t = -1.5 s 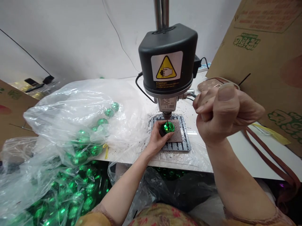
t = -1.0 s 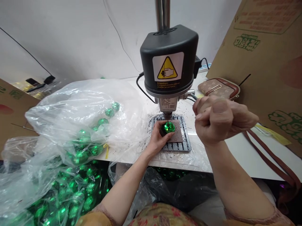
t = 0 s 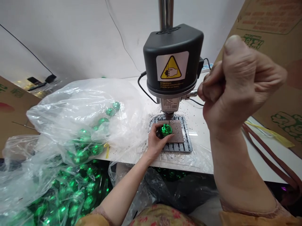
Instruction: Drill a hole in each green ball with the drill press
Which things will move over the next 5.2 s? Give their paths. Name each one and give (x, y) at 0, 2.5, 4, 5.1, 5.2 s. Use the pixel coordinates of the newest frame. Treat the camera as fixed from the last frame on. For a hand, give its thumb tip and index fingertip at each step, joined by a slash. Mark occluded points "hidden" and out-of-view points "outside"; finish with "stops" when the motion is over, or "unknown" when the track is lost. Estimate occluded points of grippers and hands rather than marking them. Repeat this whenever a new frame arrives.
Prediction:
shiny green ball: (110, 112) (124, 118) (169, 129) (172, 129) (172, 129)
left hand: (173, 133)/(163, 126) (132, 120)/(131, 118) (167, 126)/(163, 120) (174, 131)/(169, 122) (174, 131)/(169, 122)
right hand: (226, 42)/(206, 84) (232, 51)/(207, 90) (239, 50)/(210, 93) (230, 81)/(205, 111) (229, 85)/(202, 112)

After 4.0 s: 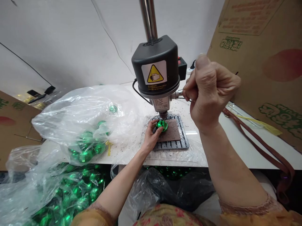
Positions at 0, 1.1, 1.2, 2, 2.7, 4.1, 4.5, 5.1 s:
drill press feed lever: (182, 94) (180, 95) (180, 95) (183, 96) (179, 92) (175, 92) (178, 93) (180, 94)
shiny green ball: (162, 126) (164, 126) (164, 126) (164, 126) (159, 134) hidden hidden hidden
shiny green ball: (113, 109) (113, 109) (113, 109) (113, 109) (113, 109) hidden (118, 128) (153, 128)
left hand: (163, 126)/(159, 121) (170, 130)/(165, 121) (170, 130)/(165, 121) (170, 130)/(165, 122) (171, 142)/(163, 132) unknown
right hand: (200, 58)/(188, 92) (198, 81)/(186, 107) (198, 85)/(185, 108) (190, 101)/(187, 118) (195, 54)/(185, 87) (200, 66)/(188, 97) (196, 68)/(186, 97) (198, 69)/(186, 99)

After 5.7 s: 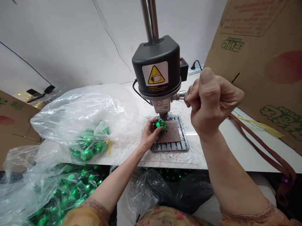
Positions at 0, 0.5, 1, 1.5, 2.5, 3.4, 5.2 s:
drill press feed lever: (183, 95) (184, 95) (183, 95) (181, 95) (182, 98) (180, 96) (176, 101)
clear plastic bag of green balls: (86, 121) (86, 121) (86, 121) (86, 121) (86, 121) (86, 121) (97, 121)
left hand: (162, 126)/(158, 120) (170, 131)/(163, 121) (169, 130)/(162, 122) (170, 133)/(164, 124) (170, 133)/(164, 124) (170, 132)/(162, 125) (86, 128)/(83, 128)
right hand: (203, 72)/(189, 102) (203, 74)/(188, 103) (199, 67)/(189, 100) (197, 52)/(189, 90) (195, 98)/(187, 118) (199, 55)/(186, 90) (200, 62)/(191, 93)

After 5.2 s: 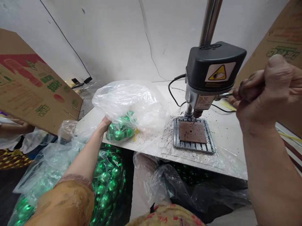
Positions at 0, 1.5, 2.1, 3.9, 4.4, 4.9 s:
clear plastic bag of green balls: (126, 110) hidden (144, 84) (142, 89) (141, 87) (133, 97)
right hand: (269, 61)/(249, 88) (273, 57)/(253, 89) (277, 57)/(256, 91) (275, 58)/(255, 91) (275, 58)/(254, 90) (270, 62)/(250, 89)

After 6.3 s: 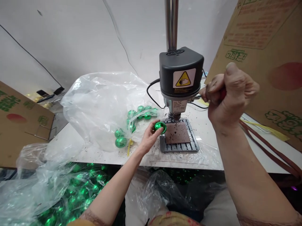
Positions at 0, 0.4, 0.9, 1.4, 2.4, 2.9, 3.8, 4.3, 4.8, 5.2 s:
shiny green ball: (160, 128) (166, 124) (173, 127) (176, 129) (176, 129) (176, 129) (174, 132) (187, 177) hidden hidden
shiny green ball: (148, 115) (148, 115) (148, 115) (148, 115) (148, 115) (148, 115) (148, 115) (148, 115) (147, 114) (154, 117)
left hand: (164, 127)/(160, 121) (168, 123)/(165, 118) (175, 129)/(171, 120) (180, 133)/(175, 123) (180, 133)/(176, 123) (180, 133)/(175, 123) (179, 135)/(173, 126) (192, 191)/(194, 178) (150, 114)/(149, 113) (158, 119)/(155, 114)
right hand: (230, 65)/(213, 92) (231, 64)/(214, 91) (231, 64)/(214, 94) (229, 63)/(213, 93) (223, 91)/(209, 111) (215, 99)/(208, 117) (222, 70)/(211, 97) (225, 71)/(213, 98) stops

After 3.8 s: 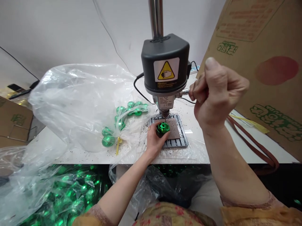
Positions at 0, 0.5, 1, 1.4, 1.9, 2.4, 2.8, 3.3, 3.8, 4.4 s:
shiny green ball: (163, 129) (176, 173) hidden hidden hidden hidden hidden hidden hidden hidden
shiny green ball: (138, 111) (138, 111) (136, 112) (142, 115) (161, 124) (166, 125) stops
left hand: (168, 132)/(162, 124) (180, 186)/(182, 175) (140, 111)/(139, 110) (147, 116)/(144, 112) (164, 126)/(159, 117) (169, 130)/(164, 119) stops
right hand: (208, 63)/(196, 95) (211, 64)/(198, 95) (211, 65)/(197, 94) (212, 64)/(197, 96) (213, 63)/(198, 97) (216, 64)/(199, 98) (211, 67)/(198, 99) (211, 83)/(194, 108) (204, 94)/(194, 114) (200, 103)/(193, 121)

